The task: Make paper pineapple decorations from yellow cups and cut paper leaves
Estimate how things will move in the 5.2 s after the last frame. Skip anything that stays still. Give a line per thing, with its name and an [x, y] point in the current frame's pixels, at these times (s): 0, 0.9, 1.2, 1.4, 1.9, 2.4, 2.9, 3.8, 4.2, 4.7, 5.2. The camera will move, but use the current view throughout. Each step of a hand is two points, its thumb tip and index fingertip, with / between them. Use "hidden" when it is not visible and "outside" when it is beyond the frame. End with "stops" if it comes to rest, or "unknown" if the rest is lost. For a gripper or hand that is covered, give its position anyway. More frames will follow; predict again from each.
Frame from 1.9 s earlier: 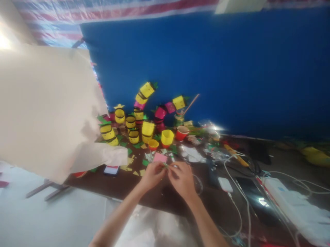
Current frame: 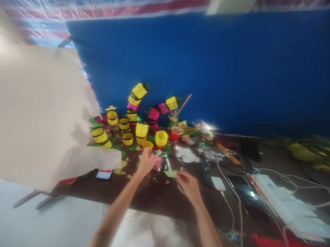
light green paper leaf crown: [171, 174] [183, 176] [182, 173] [183, 174] [185, 175] [185, 176] [186, 177] [186, 177] [189, 171] [189, 149] [185, 151]
plain yellow cup: [161, 138] [163, 138] [163, 138] [163, 138] [163, 137] [164, 137] [164, 136] [163, 134] [168, 138] [184, 163] [183, 162]
left hand: [155, 157]/[153, 150] [157, 144]/[165, 138] [157, 144]/[166, 139] [157, 144]/[165, 140] [157, 143]/[169, 142] [157, 144]/[171, 143] [159, 144]/[170, 141] [160, 141]/[170, 137] [165, 146]/[169, 142] [172, 173]/[178, 159] [174, 173]/[180, 160]
right hand: [177, 175]/[176, 175] [187, 180]/[186, 180] [187, 177]/[186, 177] [187, 178]/[187, 178] [189, 180]/[189, 180] [190, 180]/[190, 180] [191, 181]/[190, 181] [191, 181]/[190, 181] [195, 175]/[194, 175] [194, 152]/[193, 152] [188, 152]/[187, 152]

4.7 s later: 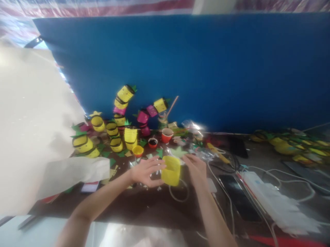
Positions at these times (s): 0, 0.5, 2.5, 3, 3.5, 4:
light green paper leaf crown: [178, 152] [174, 156] hidden [172, 156] stops
left hand: [161, 181]/[165, 166] [162, 181]/[166, 167] [159, 180]/[163, 166] [159, 181]/[163, 167] [159, 181]/[164, 169] [157, 180]/[162, 174]

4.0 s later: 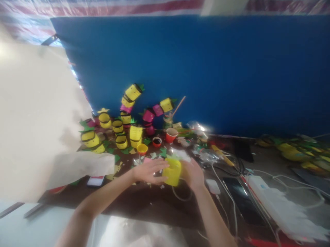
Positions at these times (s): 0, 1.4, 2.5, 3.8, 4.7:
light green paper leaf crown: [175, 156] [157, 129] hidden hidden hidden
plain yellow cup: [172, 172] [158, 136] [156, 144] [160, 138] [159, 137]
left hand: [162, 178]/[167, 172] [155, 143]/[163, 140] [152, 144]/[151, 141] [160, 131]/[160, 130] [137, 142]/[140, 144]

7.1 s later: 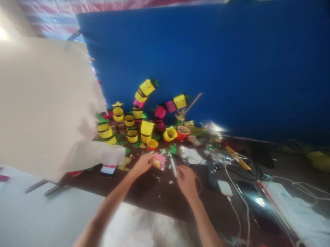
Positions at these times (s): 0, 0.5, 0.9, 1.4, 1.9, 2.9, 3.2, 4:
left hand: [154, 160]/[156, 159] [155, 171]/[157, 168] [159, 172]/[158, 168] [160, 173]/[159, 165] [159, 173]/[159, 164] [160, 178]/[160, 169] stops
right hand: [178, 171]/[176, 168] [180, 160]/[178, 159] [185, 162]/[179, 155] [171, 150]/[172, 147] [170, 152]/[170, 149] [161, 156]/[165, 162] stops

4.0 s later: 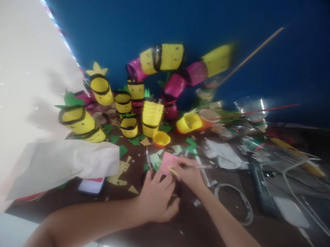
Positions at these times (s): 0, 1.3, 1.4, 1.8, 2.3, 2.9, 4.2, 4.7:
right hand: [174, 161]/[181, 173] [176, 161]/[181, 172] [176, 161]/[182, 172] [175, 162]/[182, 173] [175, 162]/[181, 173] [175, 162]/[180, 173] [179, 160]/[188, 170] [180, 161]/[188, 169]

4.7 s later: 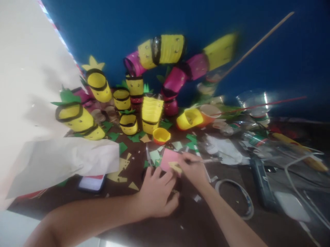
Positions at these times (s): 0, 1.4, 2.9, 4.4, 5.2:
pen: [199, 161] [199, 163] [200, 164] [199, 163] [206, 171]
right hand: [180, 158]/[189, 166] [180, 156]/[187, 166] [181, 159]/[186, 167] [179, 153]/[187, 166] [180, 155]/[181, 162]

